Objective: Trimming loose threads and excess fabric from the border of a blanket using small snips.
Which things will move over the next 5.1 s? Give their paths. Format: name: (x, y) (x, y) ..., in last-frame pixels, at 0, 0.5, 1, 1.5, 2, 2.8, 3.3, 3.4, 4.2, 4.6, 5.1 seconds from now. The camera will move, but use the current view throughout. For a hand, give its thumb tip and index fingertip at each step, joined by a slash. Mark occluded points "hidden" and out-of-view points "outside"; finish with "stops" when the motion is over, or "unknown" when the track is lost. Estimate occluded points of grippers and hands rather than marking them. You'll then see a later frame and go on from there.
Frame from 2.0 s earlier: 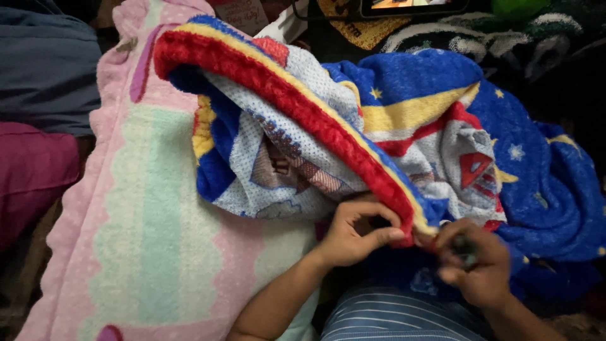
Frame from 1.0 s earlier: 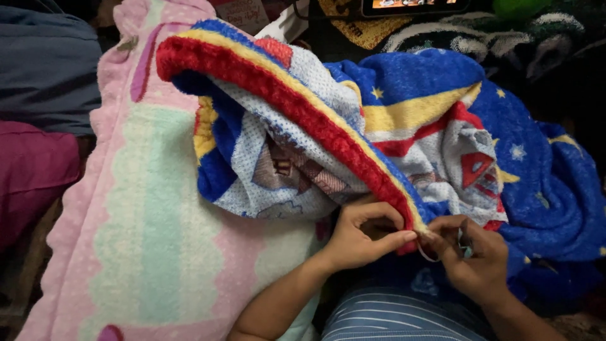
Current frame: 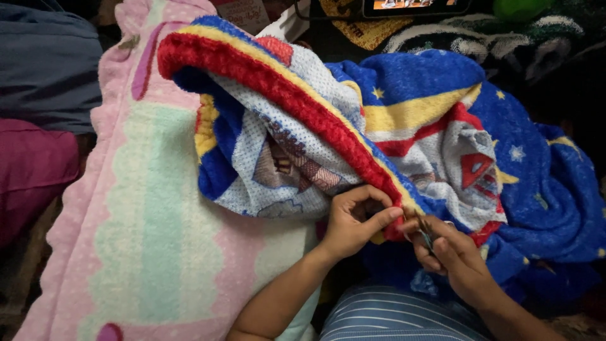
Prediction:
small thread snips: (425, 235) (449, 249) (429, 235) (423, 236) (424, 239) (416, 232) stops
right hand: (438, 237)/(402, 228) (460, 236)/(412, 229) (436, 227)/(402, 228) (432, 234)/(404, 241) (430, 230)/(403, 241) (423, 230)/(403, 243) (419, 229)/(408, 243) stops

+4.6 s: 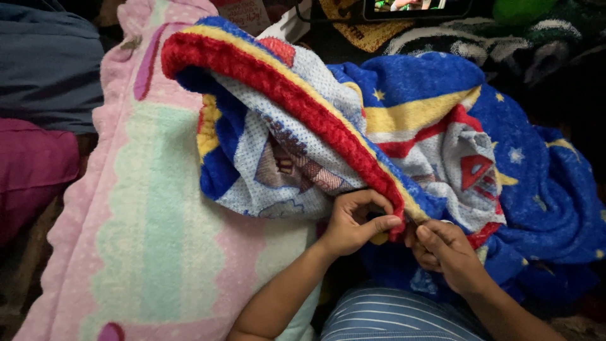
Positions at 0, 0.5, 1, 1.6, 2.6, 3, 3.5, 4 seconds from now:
small thread snips: (416, 229) (414, 228) (416, 220) (456, 226) (458, 249) (464, 226) (429, 243) (431, 241)
left hand: (396, 226)/(391, 218) (397, 226)/(392, 218) (392, 223)/(388, 216) (404, 244)/(401, 236) (405, 230)/(397, 221) (406, 234)/(398, 229) (403, 222)/(395, 213) (394, 218)/(391, 212)
right hand: (423, 228)/(409, 244) (422, 226)/(410, 242) (425, 222)/(412, 238) (425, 242)/(436, 211) (424, 240)/(434, 227) (430, 233)/(435, 215) (453, 245)/(405, 233) (441, 233)/(411, 225)

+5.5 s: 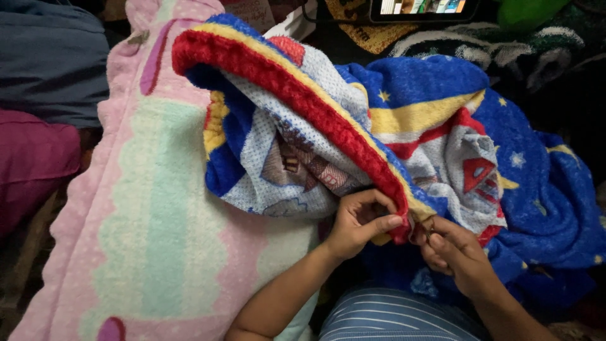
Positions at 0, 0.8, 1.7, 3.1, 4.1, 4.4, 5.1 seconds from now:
small thread snips: (427, 235) (424, 231) (465, 245) (429, 249) (427, 240) stops
left hand: (396, 224)/(395, 217) (399, 229)/(398, 222) (420, 252)/(414, 229) (401, 226)/(397, 220) (396, 223)/(393, 217) stops
right hand: (434, 233)/(419, 240) (433, 233)/(423, 247) (431, 236)/(446, 227) (434, 258)/(404, 246) (437, 230)/(411, 243) (432, 231)/(412, 246) (428, 230)/(410, 246)

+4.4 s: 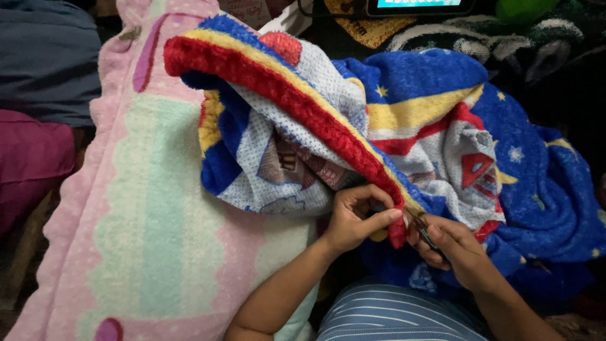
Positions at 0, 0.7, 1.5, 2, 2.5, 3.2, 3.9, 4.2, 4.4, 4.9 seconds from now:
small thread snips: (427, 234) (423, 234) (425, 236) (422, 231) (416, 224) (417, 225) (406, 223) (410, 230) stops
left hand: (395, 217)/(392, 213) (395, 217)/(392, 211) (396, 217)/(393, 211) (395, 218)/(392, 212) (397, 222)/(393, 215) (395, 221)/(391, 215) (387, 206)/(387, 204) (396, 212)/(385, 209) stops
right hand: (432, 225)/(411, 240) (428, 224)/(409, 240) (432, 222)/(410, 240) (429, 224)/(411, 239) (425, 225)/(411, 237) (426, 225)/(410, 234) (417, 228)/(402, 236) (407, 237)/(398, 236) (406, 238)/(401, 237) (416, 237)/(403, 235)

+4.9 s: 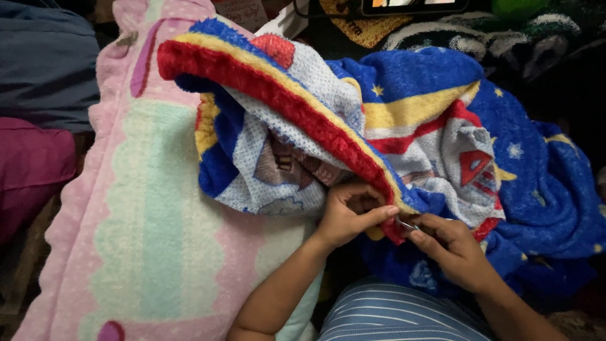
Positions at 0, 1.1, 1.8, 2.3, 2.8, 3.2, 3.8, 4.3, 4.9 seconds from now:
small thread snips: (410, 226) (415, 228) (421, 229) (416, 225) (413, 224) (408, 222) (407, 219) (411, 214) (419, 234)
right hand: (414, 236)/(403, 234) (423, 234)/(404, 233) (429, 221)/(406, 233) (425, 225)/(406, 235) (423, 227)/(406, 234) (418, 227)/(411, 240) (414, 226)/(409, 236) (419, 220)/(412, 236) (425, 234)/(410, 243)

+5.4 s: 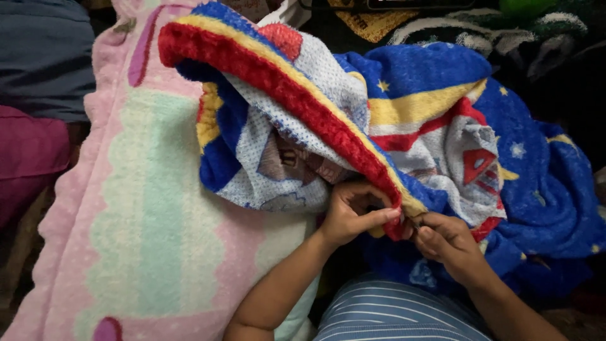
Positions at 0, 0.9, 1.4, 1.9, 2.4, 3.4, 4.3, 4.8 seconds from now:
small thread snips: (415, 224) (414, 224) (410, 219) (409, 216) (413, 218) (403, 229) (410, 240) (420, 220)
left hand: (392, 217)/(390, 211) (393, 219)/(391, 211) (394, 220)/(392, 211) (395, 220)/(393, 212) (392, 219)/(390, 211) (386, 207)/(381, 207) (381, 205)/(380, 199) (392, 205)/(388, 201)
right hand: (424, 228)/(409, 236) (423, 226)/(409, 235) (419, 223)/(410, 236) (417, 222)/(410, 235) (422, 223)/(410, 229) (400, 237)/(394, 230) (408, 250)/(389, 226) (428, 217)/(412, 211)

